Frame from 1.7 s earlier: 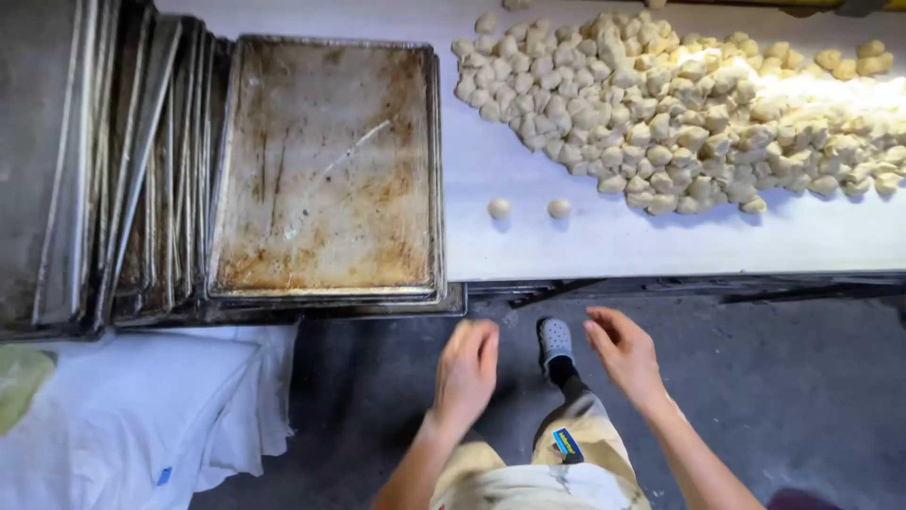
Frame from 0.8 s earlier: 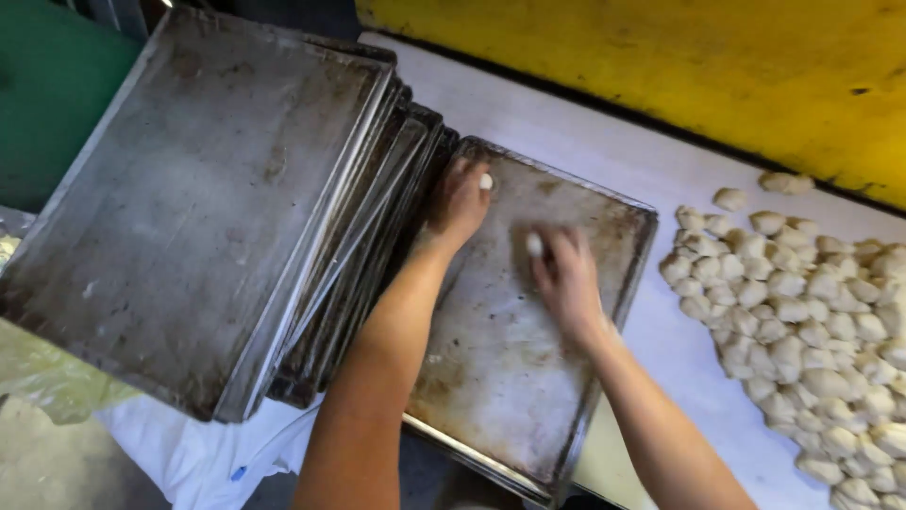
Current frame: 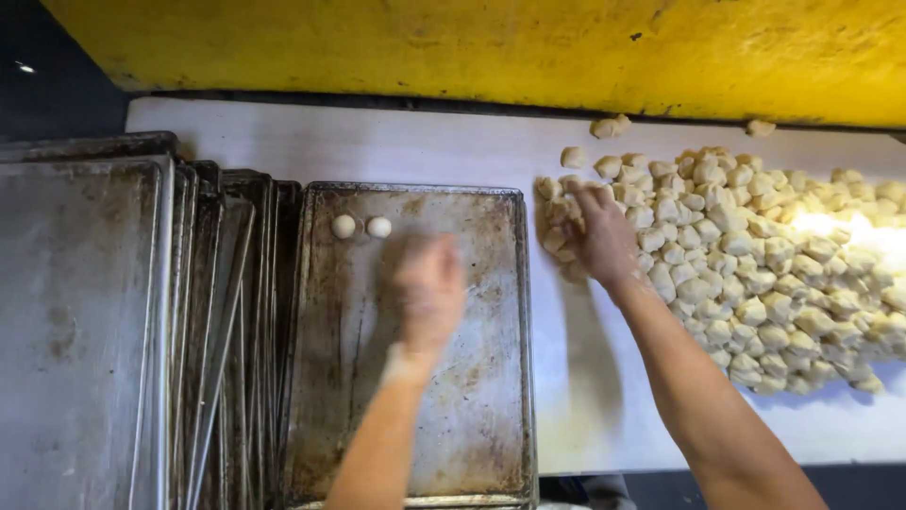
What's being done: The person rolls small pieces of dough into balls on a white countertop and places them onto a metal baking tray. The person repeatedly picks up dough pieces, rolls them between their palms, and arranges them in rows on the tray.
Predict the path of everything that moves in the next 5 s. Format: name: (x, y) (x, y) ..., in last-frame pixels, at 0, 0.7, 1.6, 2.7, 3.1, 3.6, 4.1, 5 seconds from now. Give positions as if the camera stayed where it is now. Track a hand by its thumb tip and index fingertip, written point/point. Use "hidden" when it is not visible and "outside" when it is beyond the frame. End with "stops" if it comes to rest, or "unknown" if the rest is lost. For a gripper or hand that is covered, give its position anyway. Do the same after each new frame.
left hand: (455, 253)/(459, 241) (604, 359)/(582, 365) (611, 317)/(604, 310) (576, 374)/(579, 362) (585, 380)/(584, 370) (609, 405)/(618, 383) (362, 272)/(351, 251) (540, 253)/(538, 241)
right hand: (564, 224)/(565, 187) (636, 386)/(641, 377) (617, 356)/(619, 355) (675, 404)/(671, 398) (691, 414)/(693, 410) (663, 399)/(661, 378) (392, 280)/(387, 258) (645, 254)/(659, 226)

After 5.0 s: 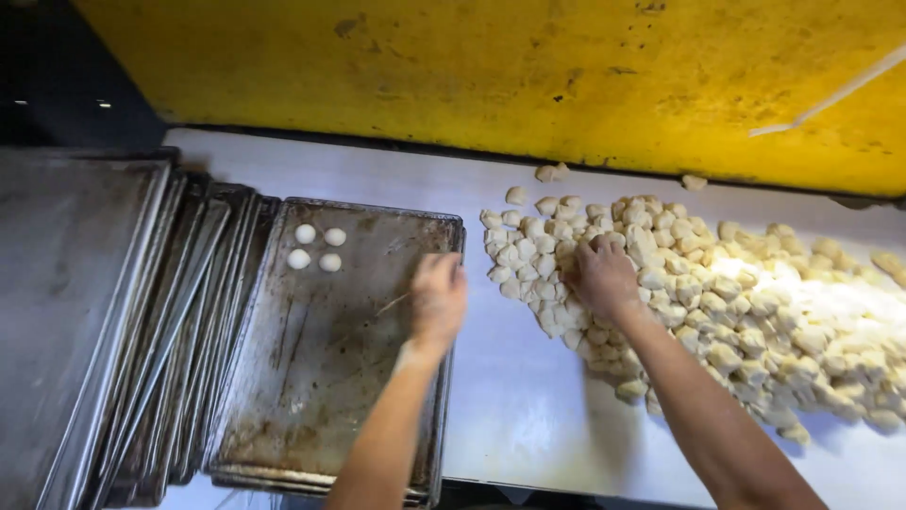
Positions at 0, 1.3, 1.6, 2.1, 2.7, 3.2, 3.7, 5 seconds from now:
left hand: (461, 269)/(462, 259) (526, 390)/(524, 383) (534, 337)/(530, 330) (525, 367)/(522, 358) (502, 396)/(502, 385) (526, 374)/(527, 371) (525, 364)/(527, 357) (310, 289)/(302, 279)
right hand: (568, 282)/(582, 258) (549, 413)/(549, 411) (539, 370)/(544, 371) (547, 401)/(546, 400) (578, 434)/(581, 433) (557, 400)/(555, 394) (543, 389)/(539, 381) (327, 328)/(323, 302)

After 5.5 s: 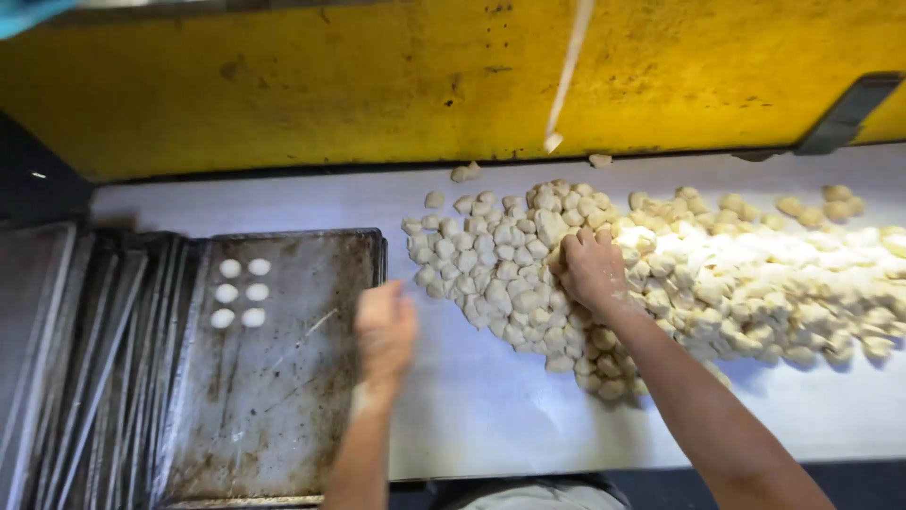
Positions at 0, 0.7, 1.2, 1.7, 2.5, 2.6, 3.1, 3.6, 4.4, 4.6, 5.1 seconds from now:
small dough ball: hidden hidden hidden hidden hidden hidden hidden hidden hidden (523, 412) (324, 264)
left hand: (401, 301)/(403, 284) (451, 372)/(447, 374) (469, 343)/(468, 331) (463, 350)/(461, 341) (457, 348)/(455, 333) (458, 378)/(456, 364) (447, 401)/(446, 385) (450, 377)/(454, 363) (463, 361)/(464, 365) (440, 415)/(451, 387) (322, 269)/(313, 255)
right hand: (558, 267)/(571, 252) (546, 237)/(539, 227) (482, 360)/(496, 374) (482, 379)/(485, 386) (469, 369)/(478, 375) (484, 403)/(482, 388) (512, 434)/(512, 425) (501, 394)/(496, 385) (493, 396)/(492, 384) (538, 419)/(529, 400) (345, 268)/(347, 254)

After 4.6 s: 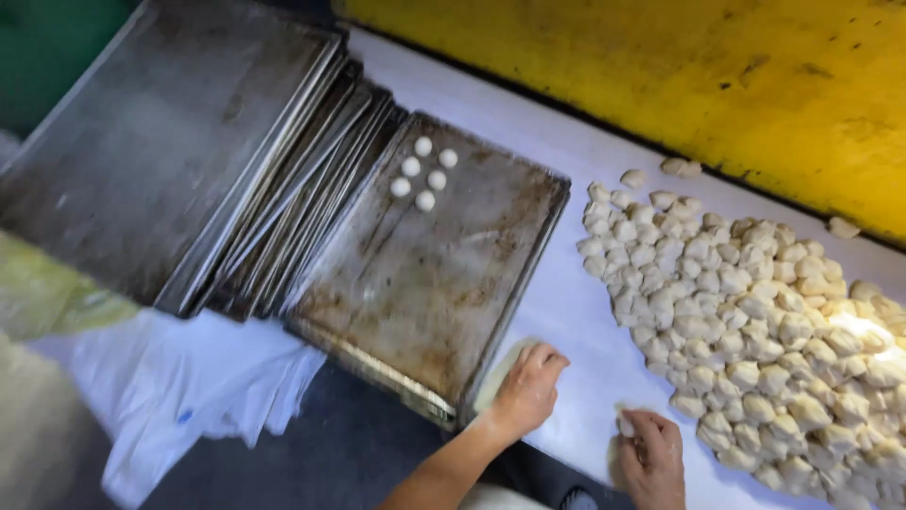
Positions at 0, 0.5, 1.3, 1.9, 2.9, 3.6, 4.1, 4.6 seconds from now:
small dough ball: (626, 425) (513, 190) stops
left hand: (542, 380)/(566, 362) (493, 189)/(493, 172) (606, 239)/(604, 244) (576, 355)/(560, 351) (591, 345)/(591, 337) (580, 331)/(580, 322) (594, 336)/(588, 337) (588, 334)/(591, 328)
right hand: (627, 439)/(626, 416) (514, 199)/(523, 187) (600, 389)/(605, 377) (598, 384)/(604, 382) (593, 378)/(592, 380) (594, 379)/(599, 382) (593, 372)/(590, 370) (592, 367)/(594, 370)

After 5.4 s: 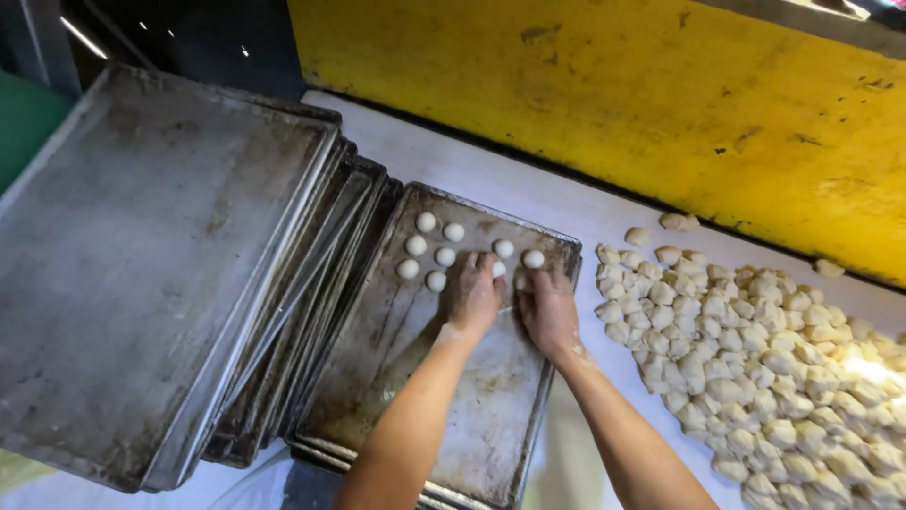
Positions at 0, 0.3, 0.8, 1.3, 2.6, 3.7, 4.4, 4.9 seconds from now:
left hand: (499, 278)/(494, 265) (491, 280)/(488, 264) (636, 446)/(641, 426) (642, 441)/(643, 425) (588, 437)/(592, 414) (629, 442)/(626, 427) (629, 418)/(625, 410) (622, 447)/(620, 434)
right hand: (524, 291)/(532, 273) (514, 306)/(524, 284) (761, 360)/(785, 371) (782, 318)/(794, 326) (675, 483)/(677, 488) (653, 498)/(650, 473) (622, 437)/(625, 434) (644, 494)/(642, 472)

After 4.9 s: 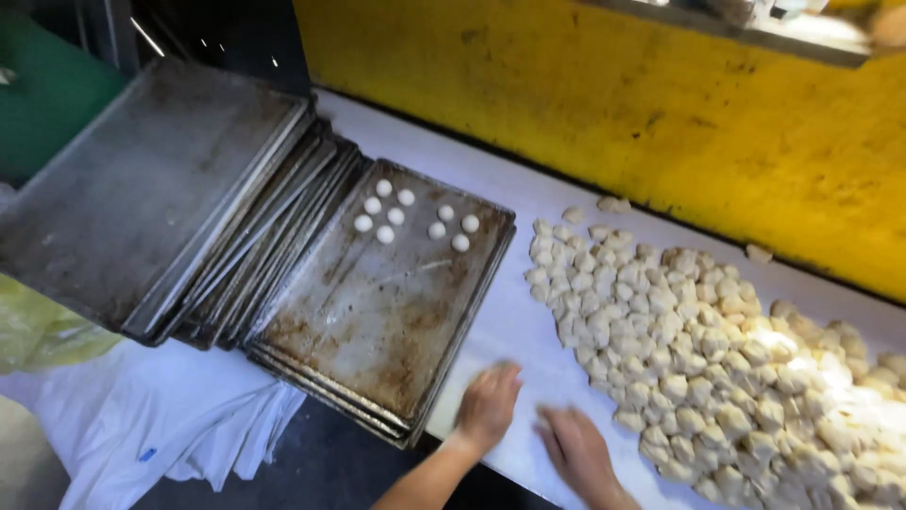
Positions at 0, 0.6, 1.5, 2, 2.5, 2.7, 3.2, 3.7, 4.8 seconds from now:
left hand: (518, 382)/(519, 372) (520, 405)/(521, 395) (435, 267)/(428, 246) (503, 393)/(512, 374) (531, 389)/(534, 376) (532, 389)/(535, 378) (496, 384)/(508, 376) (522, 367)/(534, 348) (499, 393)/(503, 383)
right hand: (537, 430)/(539, 412) (542, 435)/(542, 422) (443, 281)/(451, 255) (746, 395)/(740, 394) (800, 360)/(785, 325) (739, 340)/(751, 360) (543, 452)/(559, 450) (559, 384)/(561, 395) (555, 454)/(560, 438)

